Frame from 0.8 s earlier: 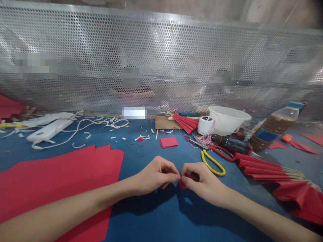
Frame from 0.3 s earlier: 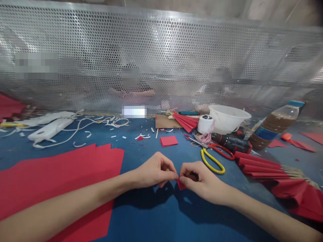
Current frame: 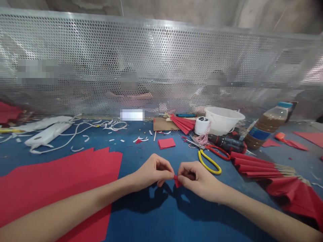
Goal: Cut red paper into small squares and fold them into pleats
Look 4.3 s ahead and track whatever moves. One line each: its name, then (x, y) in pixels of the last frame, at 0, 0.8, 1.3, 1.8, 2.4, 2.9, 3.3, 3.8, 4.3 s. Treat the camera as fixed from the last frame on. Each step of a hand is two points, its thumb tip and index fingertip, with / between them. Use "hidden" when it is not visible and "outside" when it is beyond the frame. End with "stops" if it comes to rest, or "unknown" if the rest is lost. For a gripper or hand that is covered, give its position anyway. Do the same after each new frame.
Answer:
small folded red paper piece: (177, 180) (176, 161) (178, 160) (176, 166) (175, 170) (174, 176) (174, 177) (175, 179) (176, 172)
left hand: (174, 176)/(174, 181) (173, 160)/(171, 162) (174, 161)/(173, 164) (176, 167)/(175, 171) (175, 175)/(173, 181) (172, 178)/(172, 185) (172, 177)/(170, 182) (171, 178)/(171, 183) (176, 170)/(173, 175)
right hand: (179, 179)/(182, 185) (182, 157)/(180, 154) (179, 162)/(178, 155) (177, 166)/(178, 167) (177, 168)/(179, 169) (176, 171)/(176, 174) (178, 187)/(179, 189) (178, 185)/(177, 191) (179, 177)/(180, 183)

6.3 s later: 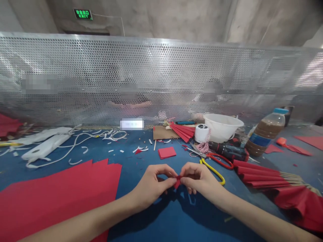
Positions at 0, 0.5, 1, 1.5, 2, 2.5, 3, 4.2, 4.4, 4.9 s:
left hand: (178, 180)/(178, 180) (180, 186)/(180, 187) (177, 184)/(178, 184) (178, 188)/(179, 190) (176, 178)/(176, 179) (177, 176)/(177, 185) (177, 180)/(176, 190) (179, 187)/(176, 195) (178, 183)/(176, 193) (178, 182)/(177, 193)
right hand: (179, 180)/(181, 179) (183, 185)/(185, 182) (182, 186)/(180, 184) (185, 187)/(183, 186) (181, 187)/(184, 190) (179, 181)/(179, 192) (179, 181)/(180, 191) (184, 190)/(187, 197) (182, 185)/(182, 191) (181, 184)/(183, 182)

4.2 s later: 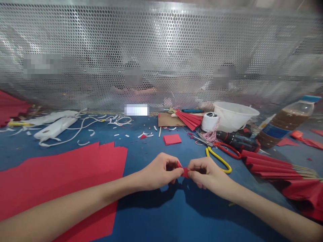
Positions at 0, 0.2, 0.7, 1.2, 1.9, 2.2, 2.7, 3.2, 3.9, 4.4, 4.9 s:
small folded red paper piece: (184, 171) (183, 167) (186, 165) (185, 167) (183, 172) (184, 169) (181, 169) (182, 172) (182, 174) (181, 168) (180, 168)
left hand: (184, 171)/(181, 179) (183, 168)/(180, 176) (183, 167)/(181, 177) (185, 172)/(178, 183) (186, 169)/(181, 179) (186, 169)/(181, 177) (184, 165)/(180, 176) (186, 167)/(183, 177) (186, 168)/(182, 178) (182, 165)/(178, 175) (182, 159)/(177, 175)
right hand: (189, 175)/(191, 181) (187, 170)/(187, 176) (186, 169)/(188, 167) (186, 166)/(188, 166) (188, 170)/(186, 170) (185, 166)/(185, 173) (183, 169)/(183, 171) (185, 165)/(185, 173) (184, 166)/(186, 176) (184, 164)/(187, 170) (183, 165)/(185, 174)

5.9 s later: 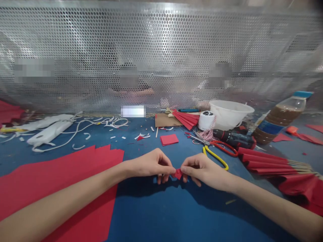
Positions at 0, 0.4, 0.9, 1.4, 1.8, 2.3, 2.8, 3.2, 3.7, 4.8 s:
left hand: (178, 173)/(171, 181) (177, 177)/(175, 184) (177, 176)/(177, 182) (178, 177)/(178, 183) (177, 178)/(177, 184) (182, 175)/(178, 185) (182, 170)/(178, 178) (181, 168)/(179, 176) (180, 169)/(177, 176) (183, 174)/(181, 181)
right hand: (179, 168)/(181, 178) (179, 173)/(183, 180) (180, 169)/(184, 179) (181, 171)/(182, 180) (182, 169)/(182, 180) (180, 172)/(183, 182) (181, 164)/(184, 176) (182, 168)/(183, 175) (182, 166)/(185, 173) (182, 166)/(184, 172)

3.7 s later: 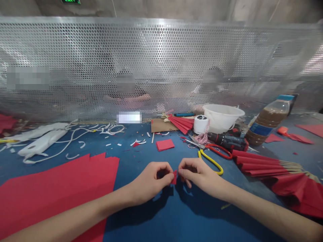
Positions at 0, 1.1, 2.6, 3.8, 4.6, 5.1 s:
small folded red paper piece: (175, 177) (176, 178) (178, 189) (174, 174) (177, 180) (177, 175)
left hand: (175, 175)/(172, 183) (178, 180)/(176, 187) (173, 188)/(172, 194) (175, 179)/(178, 187) (179, 176)/(175, 190) (180, 177)/(175, 184)
right hand: (177, 172)/(180, 179) (177, 172)/(179, 178) (178, 183)/(180, 186) (177, 181)/(177, 178) (179, 183)/(179, 181) (180, 180)/(176, 175)

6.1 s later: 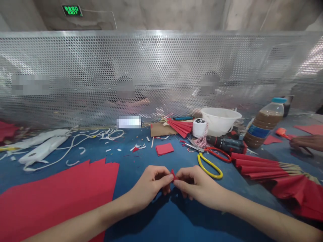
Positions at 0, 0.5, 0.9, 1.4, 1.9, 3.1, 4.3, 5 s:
small folded red paper piece: (173, 175) (174, 180) (175, 187) (175, 179) (177, 187) (175, 177) (174, 175) (174, 181)
left hand: (176, 176)/(173, 187) (174, 178)/(172, 184) (175, 184)/(174, 189) (172, 177)/(172, 183) (176, 188)/(176, 197) (167, 163)/(168, 178) (174, 177)/(173, 186) (175, 179)/(172, 184)
right hand: (173, 183)/(175, 192) (175, 186)/(181, 195) (178, 191)/(186, 197) (176, 180)/(181, 189) (179, 191)/(184, 195) (176, 179)/(182, 186) (173, 177)/(177, 186) (174, 185)/(179, 190)

